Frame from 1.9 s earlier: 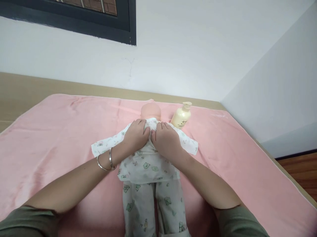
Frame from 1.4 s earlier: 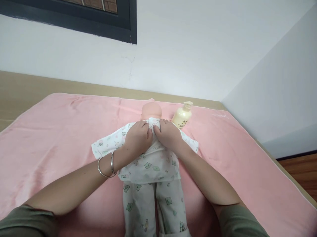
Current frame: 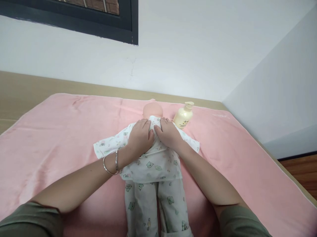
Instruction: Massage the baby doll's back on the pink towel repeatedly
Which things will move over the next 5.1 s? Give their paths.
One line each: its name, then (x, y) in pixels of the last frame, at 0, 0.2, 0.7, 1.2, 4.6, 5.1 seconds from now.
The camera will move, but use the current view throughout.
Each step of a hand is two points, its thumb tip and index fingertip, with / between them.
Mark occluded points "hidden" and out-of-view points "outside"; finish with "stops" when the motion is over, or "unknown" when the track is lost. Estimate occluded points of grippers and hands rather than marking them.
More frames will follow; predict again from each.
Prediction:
left hand: (151, 129)/(152, 123) (150, 129)/(152, 124) (150, 129)/(151, 122) (150, 130)/(151, 122) outside unknown
right hand: (156, 124)/(159, 119) (156, 126)/(160, 119) (160, 124)/(158, 122) (160, 125)/(155, 114) unknown

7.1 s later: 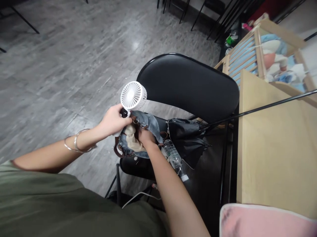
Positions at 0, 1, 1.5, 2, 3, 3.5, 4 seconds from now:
white handheld fan: (132, 97) (140, 121) hidden hidden hidden hidden hidden
blue denim bag: (139, 136) (145, 147) hidden hidden hidden hidden hidden
small printed tissue pack: hidden (154, 140) (168, 177) outside hidden hidden hidden
left hand: (132, 120)/(132, 115) (137, 137)/(139, 128) unknown

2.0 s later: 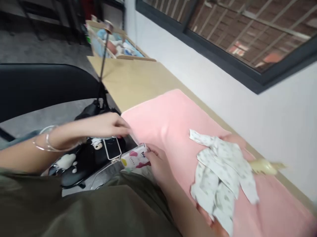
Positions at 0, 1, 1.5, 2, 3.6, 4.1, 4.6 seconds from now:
small printed tissue pack: (136, 158) (189, 174) (191, 180) (189, 181) (119, 134) (89, 149) hidden
left hand: (122, 130)/(130, 128) (204, 188)/(208, 175) (208, 186)/(210, 188) (213, 185)/(210, 179) (126, 125)/(120, 119) (97, 130)/(85, 125) (134, 105)/(126, 96)
right hand: (145, 153)/(139, 149) (202, 181)/(201, 182) (221, 184)/(217, 184) (213, 177)/(208, 174) unknown

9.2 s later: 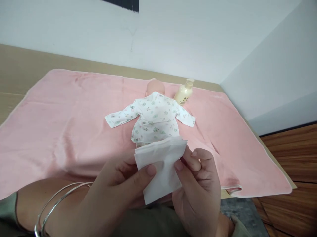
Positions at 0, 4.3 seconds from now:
left hand: (160, 163)/(165, 162) outside

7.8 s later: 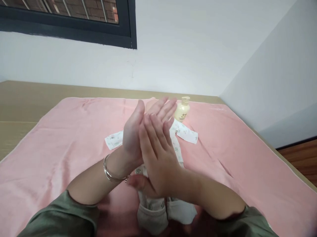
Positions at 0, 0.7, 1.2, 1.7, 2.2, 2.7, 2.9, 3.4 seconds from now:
left hand: (148, 102)/(170, 97) (132, 109)/(167, 96) unknown
right hand: (131, 169)/(142, 120) (119, 221)/(93, 206) (121, 230)/(136, 168) (173, 121)/(163, 108) (149, 129)/(146, 119) (153, 127)/(157, 116) (149, 133)/(146, 122) (150, 135)/(146, 124)

